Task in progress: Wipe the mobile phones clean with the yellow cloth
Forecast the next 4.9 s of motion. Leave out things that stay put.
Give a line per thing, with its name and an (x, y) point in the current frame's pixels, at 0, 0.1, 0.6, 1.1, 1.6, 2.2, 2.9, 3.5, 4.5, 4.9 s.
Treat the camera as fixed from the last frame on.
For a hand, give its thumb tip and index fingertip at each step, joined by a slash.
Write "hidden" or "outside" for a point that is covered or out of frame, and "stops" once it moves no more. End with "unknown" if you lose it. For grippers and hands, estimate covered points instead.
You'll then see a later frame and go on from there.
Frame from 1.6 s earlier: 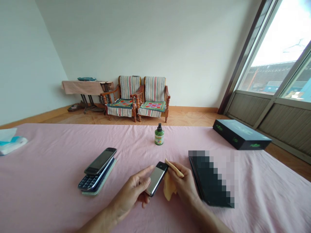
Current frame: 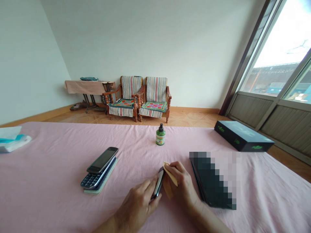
yellow cloth: (169, 178) (170, 177) (170, 179) (170, 178) (170, 176) (168, 172) (167, 172) (166, 172) stops
left hand: (156, 195)/(164, 180) (156, 193)/(164, 180) (156, 194)/(165, 183) (155, 195)/(166, 182) (154, 196)/(165, 181) (155, 195)/(163, 175) (158, 199)/(163, 174) (159, 204)/(163, 175) stops
right hand: (168, 178)/(161, 176) (168, 180)/(160, 176) (169, 179)/(161, 176) (172, 176)/(164, 176) (171, 176)/(163, 176) (170, 174)/(161, 171) (169, 174)/(160, 169) (169, 174)/(160, 171) (169, 174)/(161, 171) (169, 175)/(162, 174)

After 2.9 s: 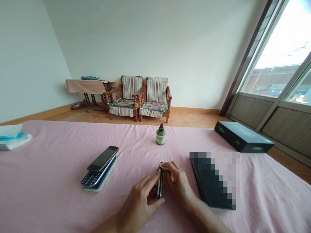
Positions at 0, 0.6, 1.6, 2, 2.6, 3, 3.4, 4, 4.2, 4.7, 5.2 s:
yellow cloth: (167, 172) (166, 172) (165, 169) (165, 170) (164, 167) (163, 167) (163, 166) (163, 174) (161, 175) (160, 178) (161, 182)
left hand: (158, 198)/(163, 174) (158, 203)/(163, 175) (159, 202)/(164, 175) (159, 202)/(164, 176) (158, 201)/(164, 176) (158, 200)/(164, 177) (158, 200)/(164, 176) (157, 200)/(162, 175) (158, 201)/(163, 183) (155, 199)/(161, 188) (156, 196)/(162, 191)
right hand: (169, 174)/(160, 169) (169, 174)/(160, 171) (169, 173)/(161, 171) (169, 175)/(161, 173) (170, 170)/(160, 164) (169, 173)/(158, 166) (168, 172)/(158, 162) (168, 179)/(156, 170) (168, 181)/(157, 173) (166, 186)/(156, 183) (167, 188)/(156, 185)

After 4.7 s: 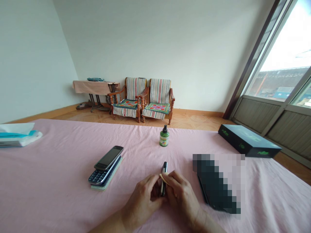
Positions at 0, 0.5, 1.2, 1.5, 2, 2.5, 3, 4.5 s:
silver and black mobile phone: (164, 181) (165, 179) (162, 179) (162, 178) (162, 178) (162, 179) (161, 177) (160, 174)
yellow cloth: (164, 178) (165, 182) (163, 177) (164, 176) (161, 180) (167, 174) (170, 182) (163, 181)
left hand: (159, 199)/(165, 188) (159, 196)/(166, 191) (156, 192)/(160, 194) (153, 190)/(157, 195) (154, 191)/(157, 195) (160, 186)/(166, 177) (158, 182)/(163, 175) (158, 181)/(159, 175)
right hand: (170, 186)/(160, 183) (171, 188)/(160, 185) (170, 187)/(158, 175) (170, 183)/(159, 172) (167, 188)/(155, 178) (169, 178)/(161, 174) (172, 184)/(163, 173) (162, 199)/(152, 182)

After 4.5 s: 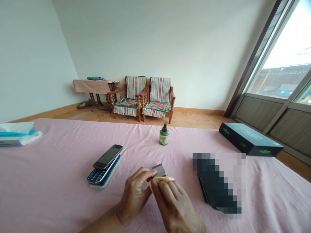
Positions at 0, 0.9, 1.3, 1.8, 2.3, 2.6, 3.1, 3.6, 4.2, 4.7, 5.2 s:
silver and black mobile phone: (159, 173) (159, 179) (161, 186) stops
yellow cloth: (162, 180) (161, 192) (162, 178) (161, 186) (160, 183) (160, 175) (160, 177) (161, 180) (161, 178) (159, 174) (159, 177)
left hand: (157, 180)/(158, 174) (160, 199)/(159, 168) (160, 202)/(159, 164) (158, 206)/(158, 164) (156, 207)/(157, 164) (156, 208)/(157, 164) (158, 210)/(157, 163) (159, 207)/(158, 163) stops
right hand: (161, 199)/(151, 181) (172, 199)/(162, 202) (171, 185)/(161, 188) (169, 188)/(161, 195) (164, 184)/(161, 191) (162, 180)/(157, 181) (164, 180)/(157, 182) (165, 184)/(162, 191) (169, 179)/(157, 179) (164, 175)/(155, 176) (163, 175)/(154, 179)

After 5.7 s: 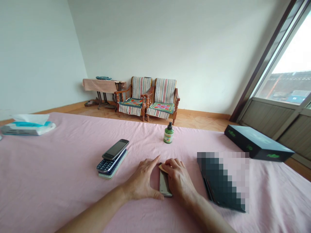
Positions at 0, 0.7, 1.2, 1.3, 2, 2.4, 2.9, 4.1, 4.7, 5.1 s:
yellow cloth: (163, 169) (167, 172) (167, 168) (167, 168) (164, 167) (162, 183) (170, 188) (160, 180) (168, 172) (168, 189)
right hand: (168, 170)/(159, 170) (172, 171)/(164, 176) (172, 170)/(164, 171) (171, 169)/(164, 172) (167, 172)/(160, 169) (167, 188)/(161, 196) (170, 201)/(163, 198) (162, 185)/(157, 191) (171, 173)/(162, 172) (178, 198)/(163, 192)

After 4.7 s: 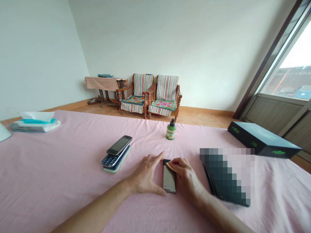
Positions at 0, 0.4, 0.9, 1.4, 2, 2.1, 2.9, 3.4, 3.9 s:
yellow cloth: (171, 167) (171, 184) (171, 176) (170, 177) (168, 167) (167, 168) (166, 168) (170, 188) (171, 190)
left hand: (167, 198)/(165, 153) (167, 197)/(165, 153) (166, 197)/(165, 153) (167, 198)/(165, 153) (166, 196)/(165, 153) (166, 197)/(165, 153) (165, 196)/(163, 149) (166, 194)/(168, 158) (165, 194)/(169, 159)
right hand: (174, 169)/(164, 167) (180, 192)/(166, 187) (178, 178)/(167, 180) (178, 178)/(166, 178) (175, 171)/(163, 167) (173, 171)/(162, 168) (171, 176)/(160, 176) (176, 193)/(166, 199) (176, 191)/(169, 198)

